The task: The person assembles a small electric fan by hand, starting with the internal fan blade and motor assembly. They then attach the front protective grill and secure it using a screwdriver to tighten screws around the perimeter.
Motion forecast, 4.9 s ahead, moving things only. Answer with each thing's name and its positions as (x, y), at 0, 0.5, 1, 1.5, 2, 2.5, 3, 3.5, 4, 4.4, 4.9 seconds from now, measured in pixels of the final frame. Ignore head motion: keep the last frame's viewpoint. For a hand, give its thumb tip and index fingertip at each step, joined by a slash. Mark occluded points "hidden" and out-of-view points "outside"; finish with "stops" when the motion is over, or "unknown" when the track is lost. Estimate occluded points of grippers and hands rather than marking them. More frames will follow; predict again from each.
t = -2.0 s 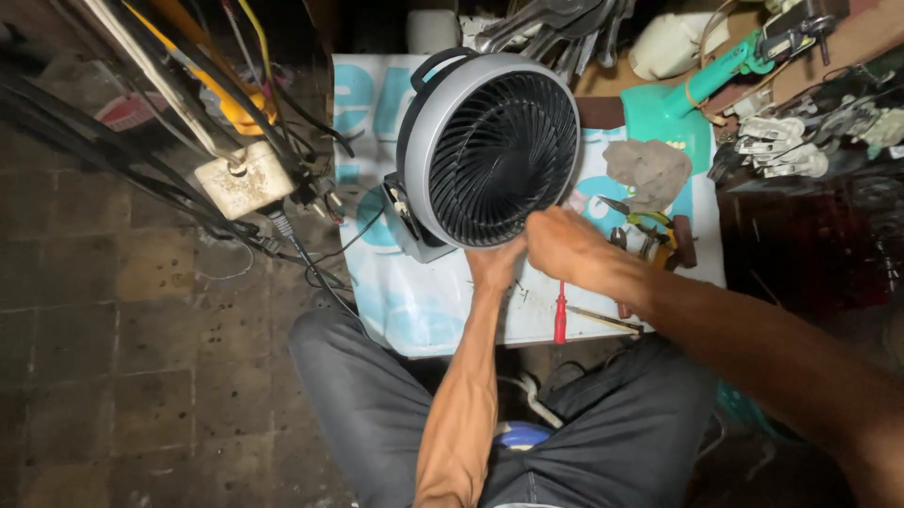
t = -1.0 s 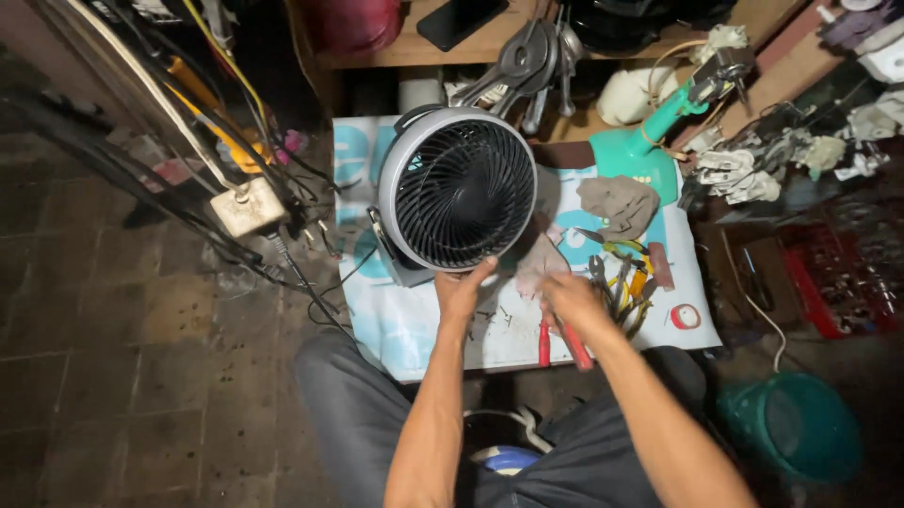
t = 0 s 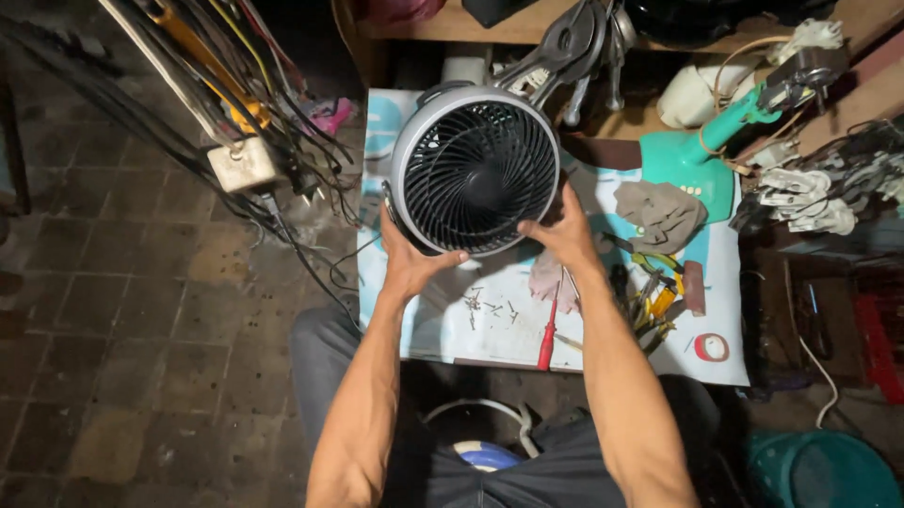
left hand: (470, 259)/(379, 198) (460, 251)/(381, 191) (443, 282)/(384, 224) (378, 378)/(358, 356) (448, 248)/(377, 179) (445, 242)/(379, 172) (441, 245)/(379, 174) (443, 242)/(379, 185) (459, 180)/(412, 116) (445, 151)/(408, 118) (392, 333)/(381, 307)
right hand: (517, 223)/(558, 170) (506, 225)/(561, 179) (513, 261)/(533, 251) (476, 259)/(486, 268) (518, 231)/(552, 191) (508, 232)/(562, 200) (509, 234)/(559, 200) (502, 226)/(555, 198) (517, 214)/(556, 201) (527, 216)/(557, 204) (476, 254)/(483, 259)

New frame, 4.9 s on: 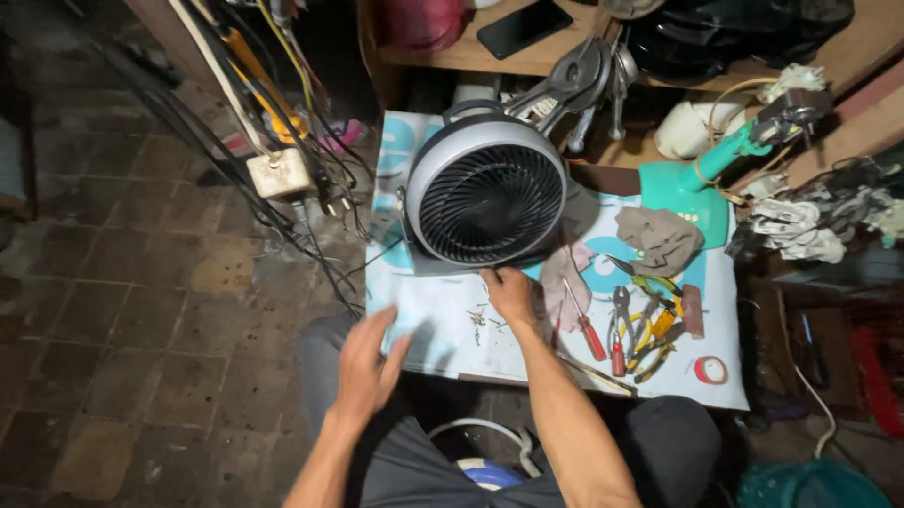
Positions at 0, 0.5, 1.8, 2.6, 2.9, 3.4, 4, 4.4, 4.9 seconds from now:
left hand: (406, 339)/(396, 312) (339, 420)/(335, 407) stops

